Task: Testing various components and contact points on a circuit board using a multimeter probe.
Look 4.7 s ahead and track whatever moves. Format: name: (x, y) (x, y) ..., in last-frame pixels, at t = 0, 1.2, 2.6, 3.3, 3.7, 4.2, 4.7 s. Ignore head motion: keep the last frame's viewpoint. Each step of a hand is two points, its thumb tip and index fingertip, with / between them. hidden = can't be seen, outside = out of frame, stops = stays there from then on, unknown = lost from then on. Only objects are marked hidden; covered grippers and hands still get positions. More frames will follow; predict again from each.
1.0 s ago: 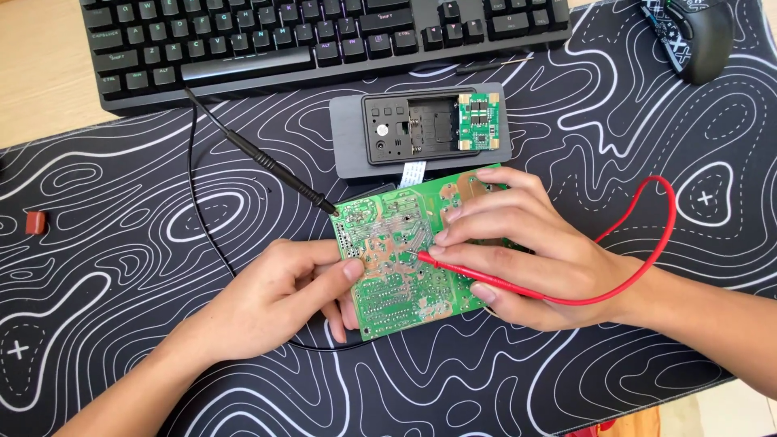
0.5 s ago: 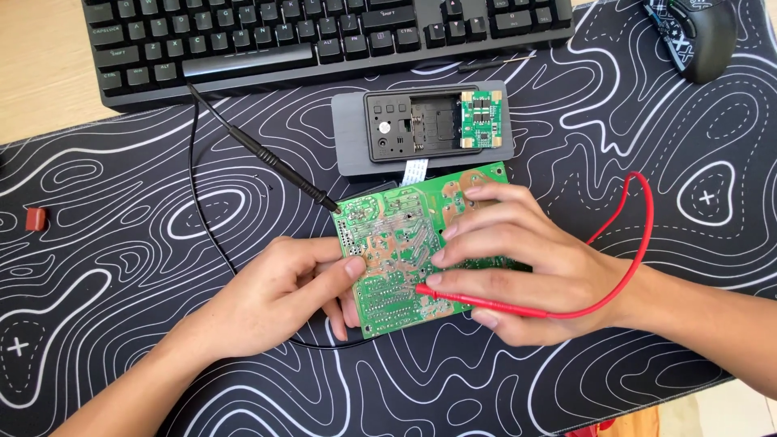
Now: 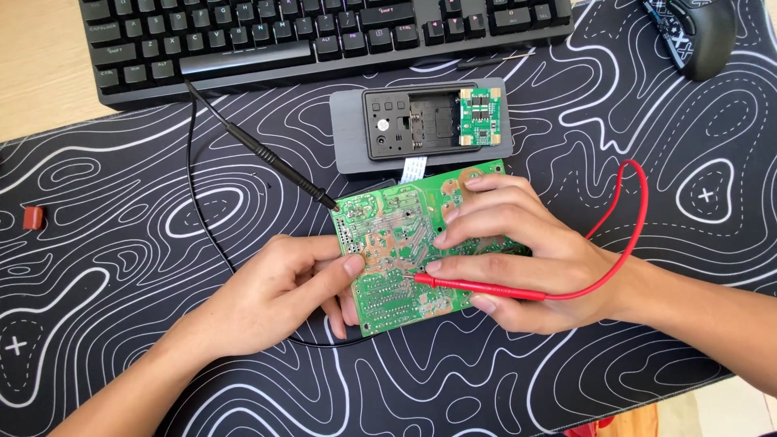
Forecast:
red multimeter probe: (483, 288) (490, 252) (483, 280) (485, 274) (485, 270) (484, 265) (484, 275)
right hand: (478, 295)/(433, 275) (482, 259)/(444, 238) (475, 280)/(440, 259) (473, 281)/(441, 258) (475, 275)/(442, 252) (475, 270)/(440, 250) (475, 278)/(439, 257)

